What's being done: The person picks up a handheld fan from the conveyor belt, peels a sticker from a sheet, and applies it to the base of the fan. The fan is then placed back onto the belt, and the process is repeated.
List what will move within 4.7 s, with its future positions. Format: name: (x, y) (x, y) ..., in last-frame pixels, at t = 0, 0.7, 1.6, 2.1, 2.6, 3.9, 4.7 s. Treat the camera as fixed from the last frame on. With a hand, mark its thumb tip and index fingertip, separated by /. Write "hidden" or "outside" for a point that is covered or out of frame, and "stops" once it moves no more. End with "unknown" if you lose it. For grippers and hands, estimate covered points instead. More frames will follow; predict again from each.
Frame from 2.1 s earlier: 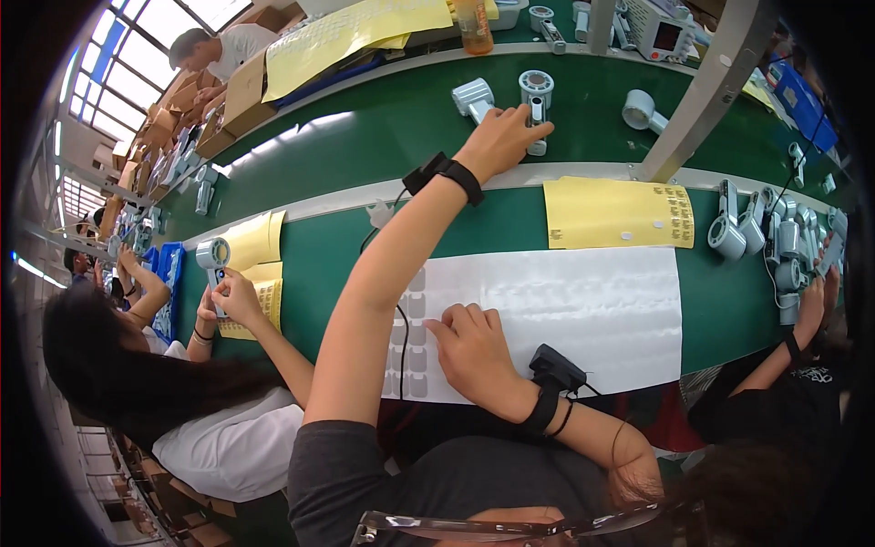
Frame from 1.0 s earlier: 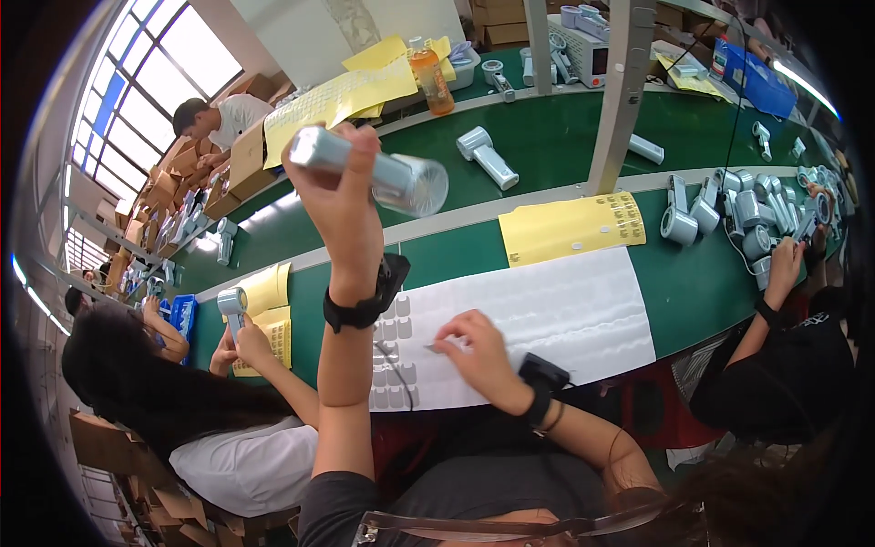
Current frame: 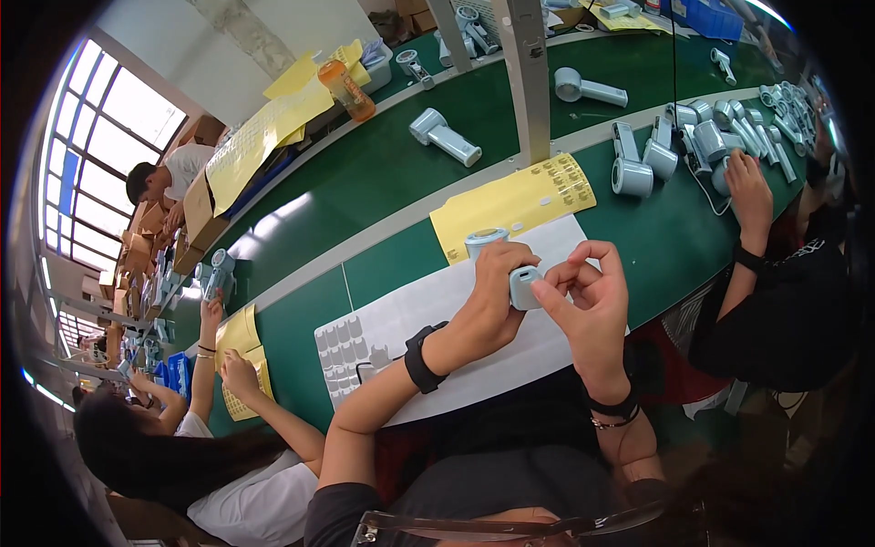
light blue handheld fan: (507, 267) (508, 266) (510, 272) (463, 217) (440, 131) (424, 133) (424, 133)
white sheet of gray stickers: (462, 328) (462, 328) (462, 328) (462, 328) (462, 328) (453, 333) (432, 334)
left hand: (520, 293)/(533, 260) (522, 295)/(534, 260) (537, 320)/(543, 284) (507, 292)/(507, 274) (475, 167)/(475, 161) (453, 399)/(454, 373) (315, 353)/(296, 331)
right hand: (535, 287)/(571, 258) (534, 289)/(570, 261) (545, 282)/(548, 261) (543, 259)/(548, 250) (533, 291)/(533, 286) (598, 308)/(612, 278) (380, 310)/(373, 300)

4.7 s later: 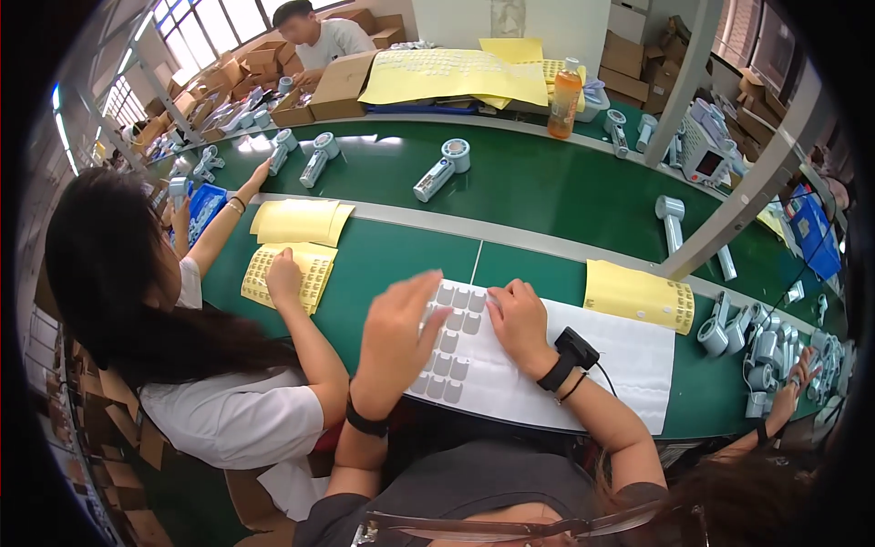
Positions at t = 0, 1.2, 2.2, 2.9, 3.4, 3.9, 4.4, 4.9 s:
light blue handheld fan: (443, 168) (429, 229) (495, 306) (496, 304) (498, 304) (499, 302) (503, 302) (516, 303)
small gray sticker: hidden (475, 300) (518, 322) stops
left hand: (445, 307)/(441, 275) (450, 214)/(414, 208) (517, 321)/(510, 294) (524, 322)/(516, 296) (523, 322)/(517, 298) (525, 322)/(517, 296) (526, 325)/(522, 296) (533, 331)/(528, 296)
right hand: (492, 303)/(492, 290) (477, 298)/(482, 295) (528, 317)/(539, 277) (525, 321)/(547, 285) (527, 322)/(548, 287) (526, 320)/(548, 285) (526, 321)/(551, 287) (532, 315)/(556, 289)

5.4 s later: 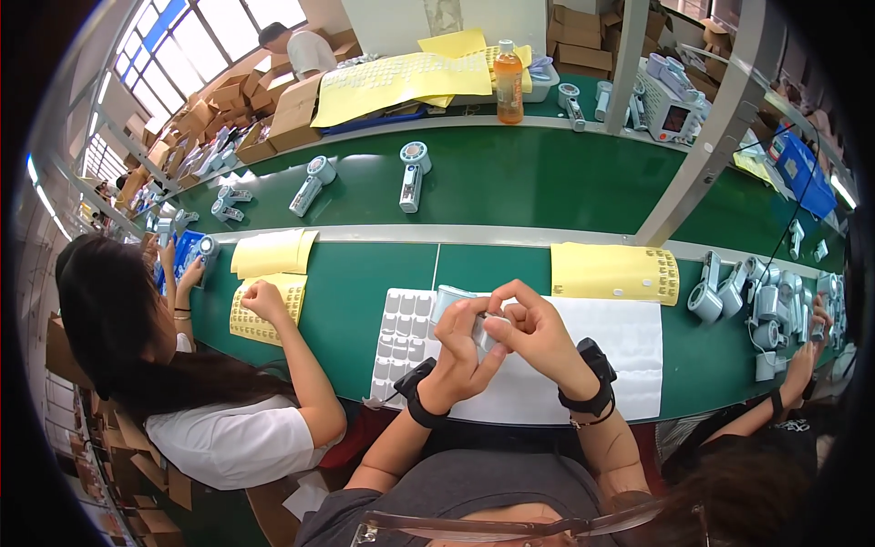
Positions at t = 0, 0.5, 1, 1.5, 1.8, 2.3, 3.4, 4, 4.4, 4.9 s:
light blue handheld fan: (468, 317) (589, 348) (685, 356) stops
light blue handheld fan: (412, 175) (426, 167) (428, 173) (361, 310) (365, 316) (383, 332) (416, 346) (411, 345) (413, 347) (410, 354)
small gray sticker: hidden hidden hidden (440, 331) (440, 328) (465, 325) (467, 360) stops
left hand: (499, 346)/(469, 299) (459, 201)/(427, 192) (434, 168)/(411, 162) (384, 296)/(344, 287) (374, 339)/(364, 288) (404, 377)/(413, 299) (467, 402)/(464, 321) (470, 393)/(462, 319) stops
right hand: (489, 325)/(493, 313) (623, 370)/(626, 359) (677, 385)/(693, 377) (453, 334)/(449, 315) (450, 329)/(451, 321) (474, 322)/(482, 319) (477, 357)/(511, 320) stops

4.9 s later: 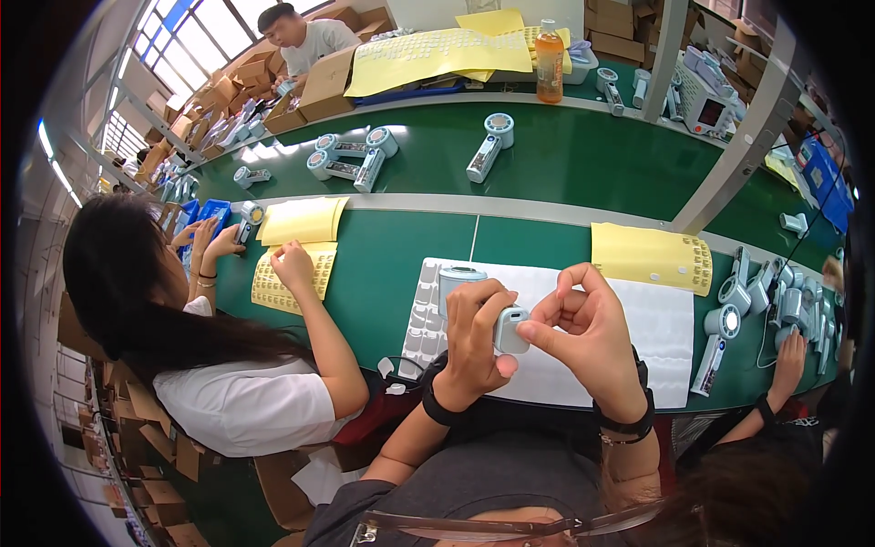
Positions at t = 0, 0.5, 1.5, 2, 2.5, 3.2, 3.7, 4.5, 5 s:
light blue handheld fan: (485, 305) (495, 310) (660, 292) (719, 268) (717, 282) stops
light blue handheld fan: (489, 146) (489, 146) (489, 146) (555, 153) (380, 283) (409, 288) (439, 294) (486, 297) (470, 307)
small gray sticker: hidden hidden hidden hidden (464, 350) (464, 347) (503, 327) (514, 328) (488, 347)
left hand: (521, 363)/(511, 292) (530, 338)/(518, 298) (633, 285)/(645, 222) (544, 162)/(528, 154) (404, 274)/(355, 249) (414, 313)/(406, 258) (446, 321)/(442, 263) (520, 366)/(511, 290) (515, 353)/(494, 305)
right hand: (521, 328)/(558, 295) (524, 330)/(556, 309) (665, 332)/(662, 313) (699, 311)/(707, 292) (485, 347)/(478, 332) (476, 349)/(475, 339) (514, 322)/(519, 320) (521, 324)/(561, 290) (514, 337)/(541, 297)

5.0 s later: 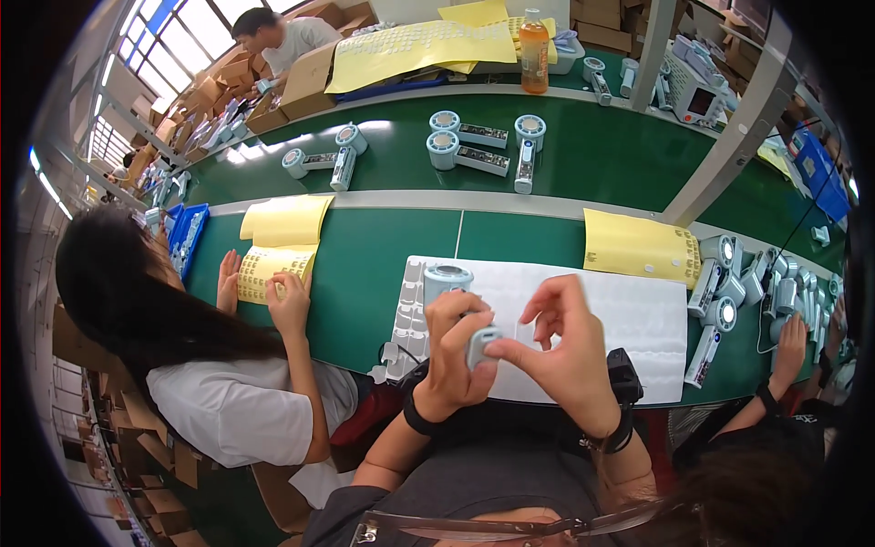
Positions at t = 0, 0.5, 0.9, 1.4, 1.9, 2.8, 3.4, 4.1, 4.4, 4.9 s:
light blue handheld fan: (463, 313) (595, 327) (744, 357) (737, 348) stops
light blue handheld fan: (526, 152) (526, 152) (566, 150) (467, 212) (377, 326) (516, 335) (525, 335) (511, 337) (533, 358) (616, 318)
small gray sticker: hidden hidden hidden hidden (449, 374) (541, 368) (541, 358) (538, 359) (548, 383) hidden
left hand: (509, 353)/(487, 307) (591, 369)/(623, 327) (561, 192)/(546, 181) (466, 193)/(441, 179) (374, 341)/(348, 291) (530, 386)/(522, 308) (547, 388)/(540, 314) (555, 388)/(539, 321) (571, 390)/(562, 336) (594, 283)/(590, 221)
right hand: (509, 337)/(535, 296) (613, 362)/(598, 325) (726, 382)/(732, 363) (601, 352)/(600, 340) (466, 372)/(463, 360) (554, 361)/(575, 330) (553, 358)/(589, 324) (545, 361)/(583, 335) (556, 374)/(567, 342) (614, 357)/(611, 325)

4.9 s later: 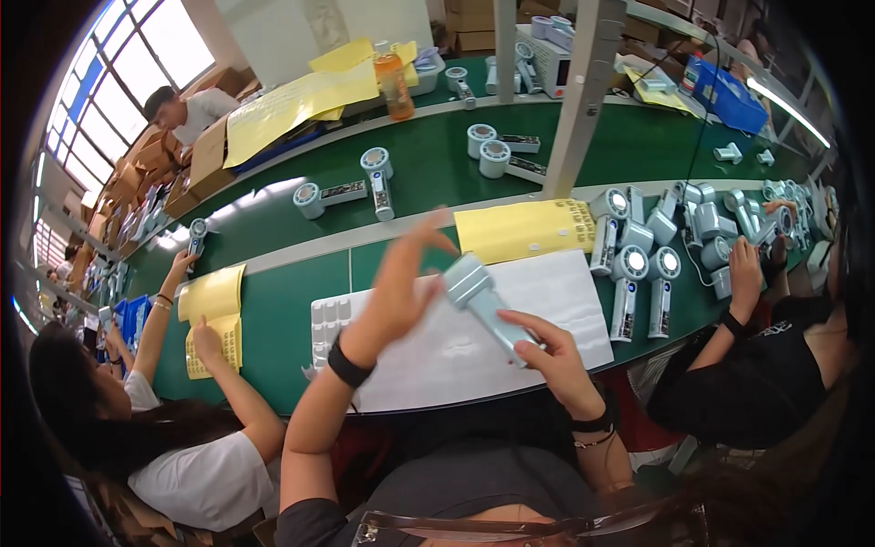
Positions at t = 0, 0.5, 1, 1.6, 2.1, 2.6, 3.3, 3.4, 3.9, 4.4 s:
light blue handheld fan: (488, 306) (617, 292) (622, 287) (593, 311) stops
light blue handheld fan: (379, 182) (391, 173) (340, 254) (272, 405) (273, 413) (276, 399) (358, 365) (365, 363) (370, 362) (374, 365)
small gray sticker: hidden hidden hidden hidden (354, 377) (356, 377) (406, 391) (412, 386) (412, 380) (411, 392)
left hand: (456, 281)/(440, 226) (402, 193)/(381, 195) (337, 219)/(313, 214) (264, 428)/(251, 380) (273, 432)/(262, 391) (287, 414)/(269, 379) (414, 418)/(389, 346) (424, 418)/(400, 344) (434, 416)/(407, 344) (437, 397)/(407, 357)
right hand: (511, 343)/(500, 313) (610, 345)/(609, 322) (612, 335)/(640, 289) (423, 356)/(415, 343) (370, 382)/(361, 368) (360, 378)/(355, 370) (411, 382)/(425, 340) (416, 380)/(438, 333) (419, 378)/(447, 329) (429, 378)/(446, 336)

